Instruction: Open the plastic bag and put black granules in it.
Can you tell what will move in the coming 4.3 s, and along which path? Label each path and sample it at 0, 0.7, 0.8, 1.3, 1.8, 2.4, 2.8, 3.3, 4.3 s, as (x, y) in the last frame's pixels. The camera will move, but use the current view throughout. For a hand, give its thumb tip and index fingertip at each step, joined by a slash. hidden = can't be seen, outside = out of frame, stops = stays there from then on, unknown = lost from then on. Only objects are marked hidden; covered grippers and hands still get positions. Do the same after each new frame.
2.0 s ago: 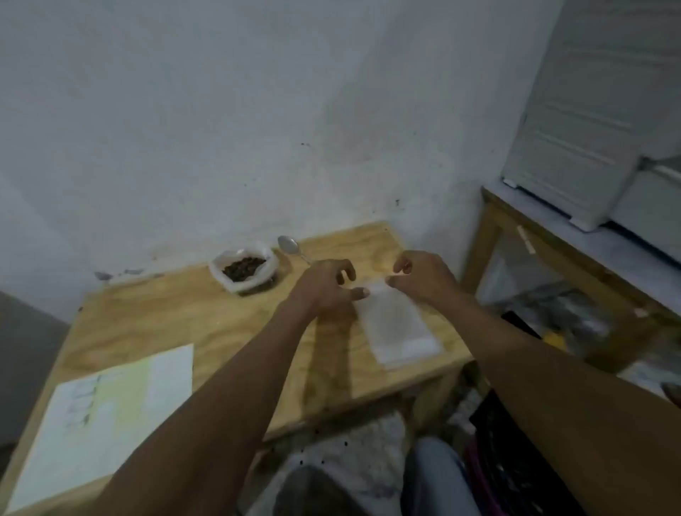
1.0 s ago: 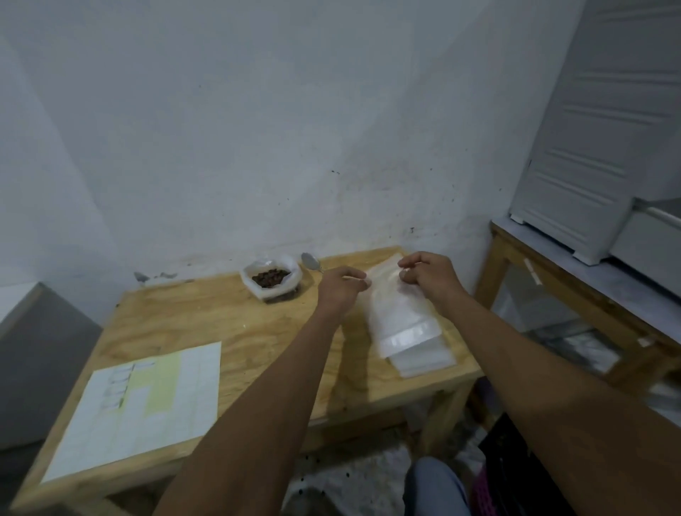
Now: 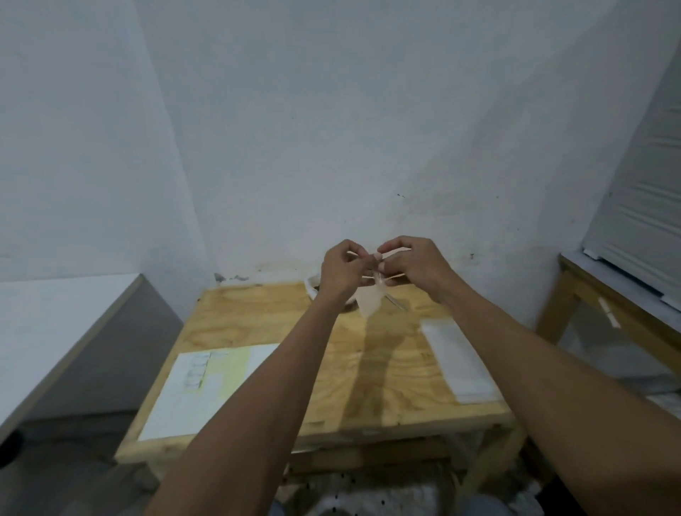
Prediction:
translucent plastic zip bag: (369, 295) (375, 299) (373, 299) (372, 289) (354, 274) (330, 280) (315, 294) (316, 295) (300, 295)
metal spoon: (392, 299) (392, 299) (392, 299) (392, 299) (392, 299) (392, 299) (376, 285) (374, 286) (367, 248)
left hand: (378, 256)/(366, 261) (364, 275)/(365, 266) (357, 277)/(363, 268) (353, 275)/(358, 263) (376, 284)/(353, 246) (357, 274)/(329, 236) (339, 290)/(314, 256) (338, 294)/(314, 264) (323, 294)/(296, 265)
right hand: (385, 271)/(382, 257) (376, 276)/(366, 266) (377, 278)/(368, 265) (384, 269)/(372, 255) (373, 259)/(357, 241) (353, 250)/(344, 245) (392, 294)/(391, 296) (391, 297)/(395, 298) (384, 239)/(381, 243)

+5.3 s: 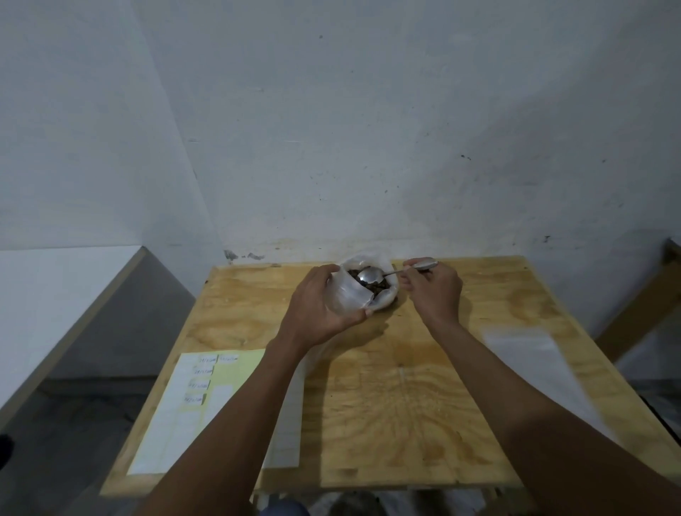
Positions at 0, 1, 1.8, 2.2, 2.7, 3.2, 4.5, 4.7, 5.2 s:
metal spoon: (397, 272) (415, 263) (406, 267) (396, 286) (403, 275) (412, 267) (392, 285) (392, 282) (402, 263)
left hand: (370, 309)/(338, 268) (378, 301)/(341, 255) (375, 302)/(340, 259) (373, 299)/(340, 260) (373, 302)/(338, 263) (379, 294)/(340, 249) (372, 302)/(340, 262) (373, 304)/(341, 263) (371, 300)/(333, 261)
right hand: (410, 270)/(404, 268) (428, 259)/(425, 263) (421, 262)/(415, 260) (401, 280)/(395, 287) (417, 273)/(412, 276) (425, 262)/(422, 263) (399, 282)/(397, 288) (405, 280)/(400, 284) (417, 261)/(412, 267)

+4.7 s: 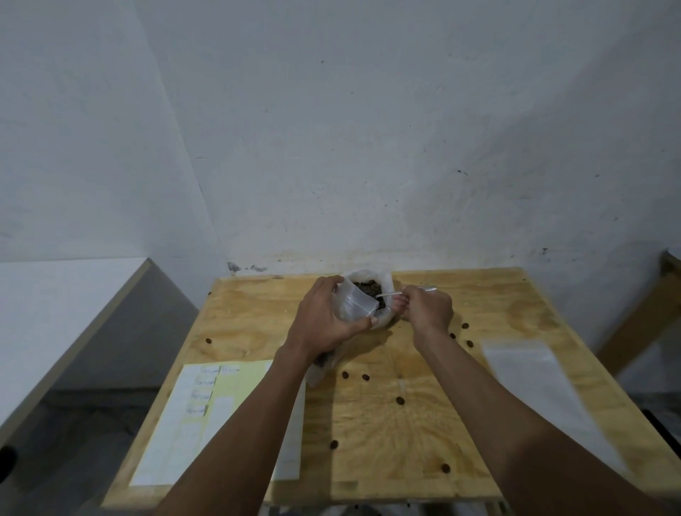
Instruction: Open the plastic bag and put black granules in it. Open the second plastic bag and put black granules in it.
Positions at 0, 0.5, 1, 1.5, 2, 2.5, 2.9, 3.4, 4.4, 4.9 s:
translucent plastic zip bag: (347, 313) (346, 310) (350, 308) (339, 307) (337, 303) (346, 309) (354, 319) (363, 329) (375, 407) (375, 407)
translucent plastic zip bag: (548, 398) (548, 398) (548, 398) (548, 398) (548, 398) (548, 398) (548, 398) (548, 398) (548, 398) (556, 418)
metal spoon: (392, 294) (400, 275) (387, 280) (396, 296) (383, 302) stops
left hand: (373, 316)/(342, 276) (371, 312)/(334, 273) (381, 307)/(338, 263) (367, 303)/(328, 261) (371, 288)/(324, 249) (341, 259)/(335, 251) (349, 275)/(341, 271) (335, 280)/(337, 277) (371, 344)/(367, 336) (509, 363)/(483, 345)
right hand: (405, 292)/(400, 296) (416, 273)/(412, 279) (399, 271)/(395, 274) (413, 295)/(409, 300) (357, 266)/(366, 273) (357, 259)/(354, 249) (359, 269)/(363, 262) (385, 279)/(376, 268) (411, 339)/(402, 332) (545, 371)/(557, 358)

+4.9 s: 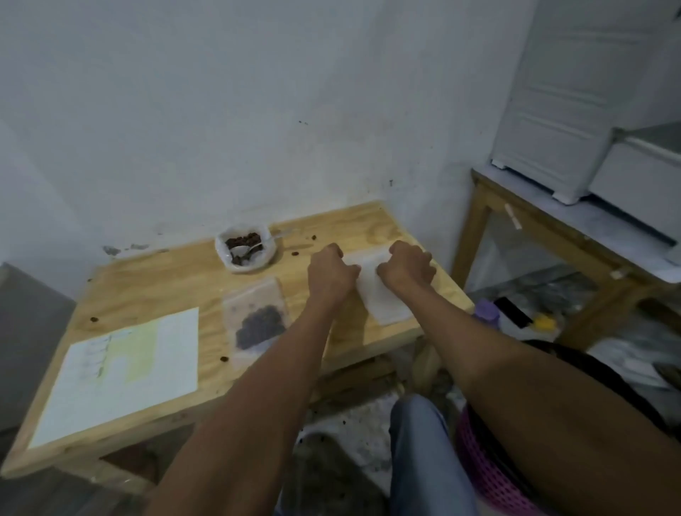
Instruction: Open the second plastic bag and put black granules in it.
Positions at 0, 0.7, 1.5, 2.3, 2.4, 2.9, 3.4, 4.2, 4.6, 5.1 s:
translucent plastic zip bag: (379, 284) (371, 265) (194, 272) (167, 281) (174, 284) (187, 278) (178, 259) (176, 272) (191, 267) (212, 258)
left hand: (357, 263)/(340, 257) (356, 246)/(332, 240) (207, 222)/(195, 221) (192, 237)/(196, 230) (198, 233)/(197, 230) (194, 246)/(206, 232) (193, 237)/(204, 227) (235, 252)/(188, 209) (236, 267)/(205, 239) (249, 263)/(220, 238)
right hand: (382, 262)/(392, 252) (381, 244)/(389, 228) (234, 230)/(232, 215) (221, 244)/(201, 235) (217, 244)/(195, 237) (215, 240)/(208, 230) (243, 223)/(226, 221) (265, 216)/(265, 220) (274, 243)/(280, 247) (265, 230)/(267, 238)

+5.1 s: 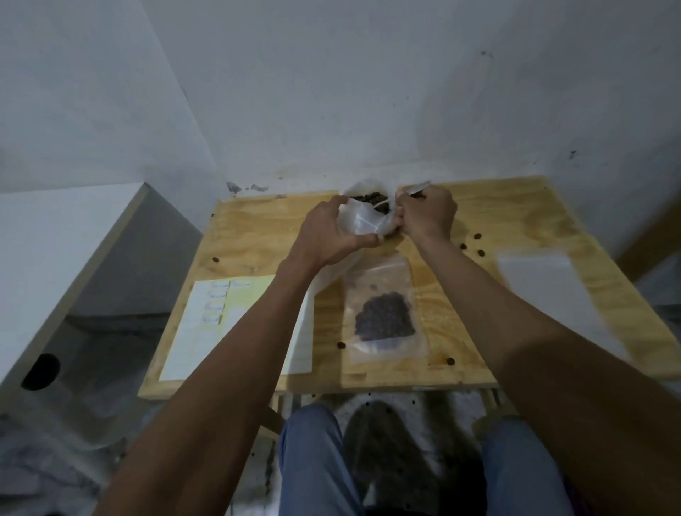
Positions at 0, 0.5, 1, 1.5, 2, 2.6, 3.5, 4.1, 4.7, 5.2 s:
translucent plastic zip bag: (354, 232) (352, 232) (358, 232) (349, 237) (349, 231) (354, 227) (354, 213) (361, 224) (358, 226) (351, 216)
metal spoon: (394, 198) (396, 191) (399, 210) (406, 190) (406, 187) (402, 201) (430, 176) (405, 200) (413, 184) (418, 183)
left hand: (381, 237)/(349, 198) (385, 233)/(355, 221) (386, 235)/(354, 205) (380, 240)/(338, 201) (383, 231)/(341, 197) (385, 226)/(349, 196) (388, 221)/(342, 180) (391, 224)/(355, 190) (387, 230)/(347, 189) (379, 217)/(335, 175)
right hand: (401, 196)/(401, 207) (409, 190)/(401, 188) (403, 211)/(402, 210) (419, 190)/(417, 191) (420, 184)/(416, 184) (408, 201)/(403, 204) (440, 176)/(436, 175) (409, 198)/(403, 205) (422, 187)/(419, 188) (426, 181)/(422, 182)

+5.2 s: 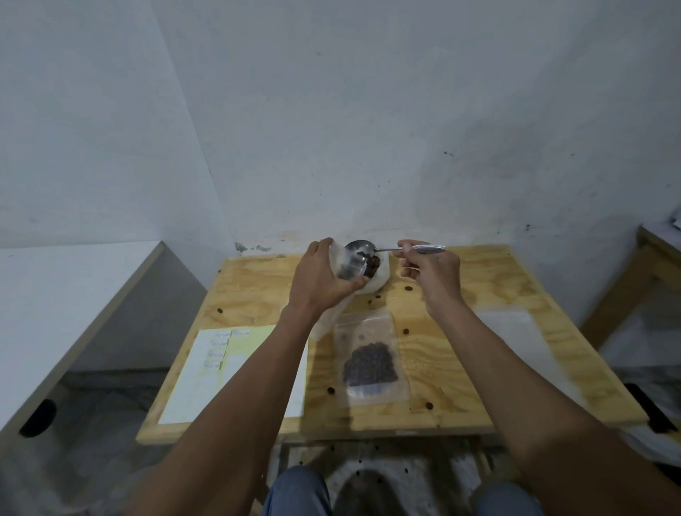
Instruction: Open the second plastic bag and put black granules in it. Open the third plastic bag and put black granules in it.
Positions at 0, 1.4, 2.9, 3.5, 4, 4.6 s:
translucent plastic zip bag: (343, 275) (336, 269) (353, 263) (370, 359) stops
metal spoon: (393, 250) (383, 270) stops
left hand: (366, 276)/(330, 241) (362, 256)/(323, 223) (333, 237)/(330, 233) (348, 327)/(337, 307) (448, 298)/(432, 292) (486, 321)/(479, 315)
right hand: (404, 248)/(401, 248) (347, 252)/(350, 244) (372, 226)/(373, 217) (368, 324)/(367, 306) (468, 291)/(465, 286) (526, 327)/(529, 319)

